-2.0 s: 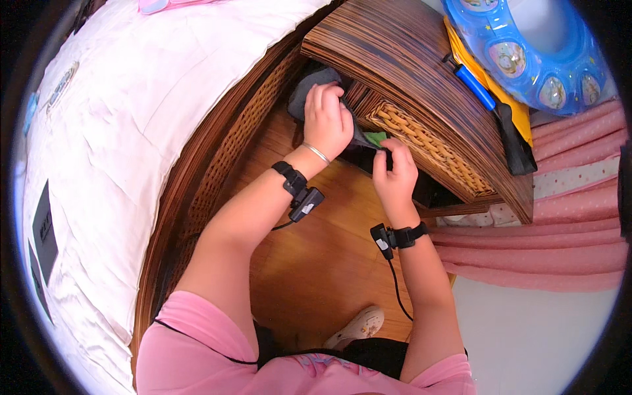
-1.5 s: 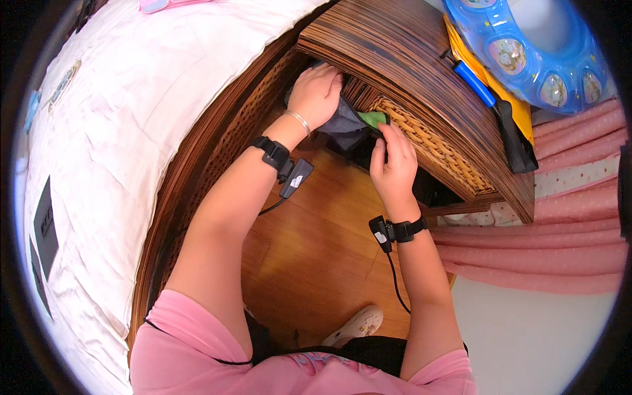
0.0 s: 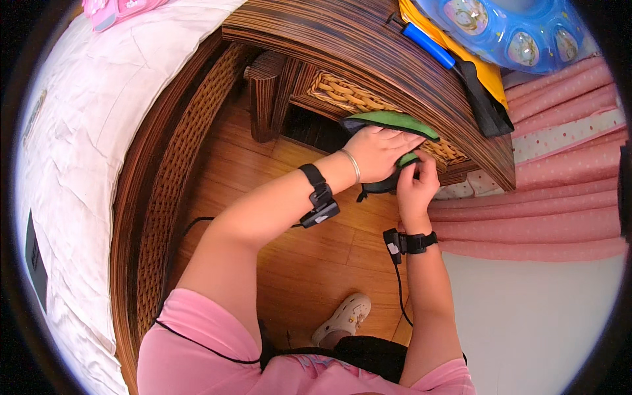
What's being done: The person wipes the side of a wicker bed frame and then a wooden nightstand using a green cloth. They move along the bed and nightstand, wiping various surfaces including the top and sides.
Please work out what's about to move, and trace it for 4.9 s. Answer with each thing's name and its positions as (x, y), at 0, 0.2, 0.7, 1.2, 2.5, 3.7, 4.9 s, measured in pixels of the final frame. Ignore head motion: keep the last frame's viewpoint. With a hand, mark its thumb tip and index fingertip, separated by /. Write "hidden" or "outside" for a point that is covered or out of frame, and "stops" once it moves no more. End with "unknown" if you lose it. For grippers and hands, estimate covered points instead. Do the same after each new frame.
green and gray cleaning cloth: (389, 143) (386, 140) (394, 142) (429, 155) (436, 162) (426, 127) (321, 54)
left hand: (400, 156)/(419, 138) (388, 148)/(405, 126) (393, 146)/(402, 123) (404, 164)/(427, 150) (407, 169)/(430, 160) (399, 119)/(400, 83) (279, 20)/(247, 14)
right hand: (408, 159)/(413, 150) (417, 161)/(421, 154) (434, 165)/(438, 164) (457, 168)/(468, 164) (429, 151)/(462, 161) (412, 123)/(437, 108) (366, 45)/(373, 29)

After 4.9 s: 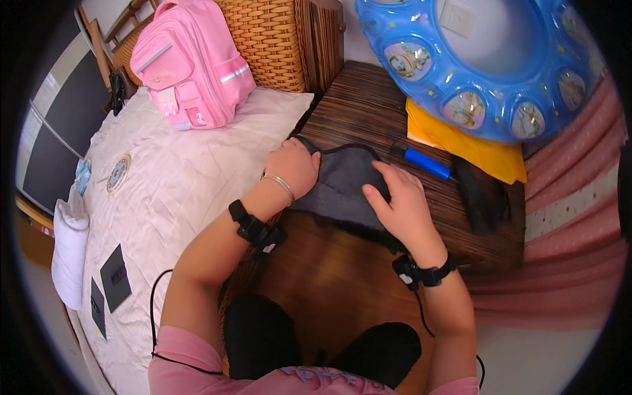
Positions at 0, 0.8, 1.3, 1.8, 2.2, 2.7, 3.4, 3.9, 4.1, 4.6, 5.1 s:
green and gray cleaning cloth: (344, 188) (325, 208) (276, 120) outside outside outside outside outside outside (145, 3) outside
left hand: (315, 155)/(292, 147) (294, 188)/(286, 196) (269, 117)/(268, 116) outside outside outside outside outside outside outside outside
right hand: (366, 189)/(375, 166) (364, 217)/(387, 192) (364, 221)/(389, 196) (262, 21)/(273, 11) outside outside outside stops

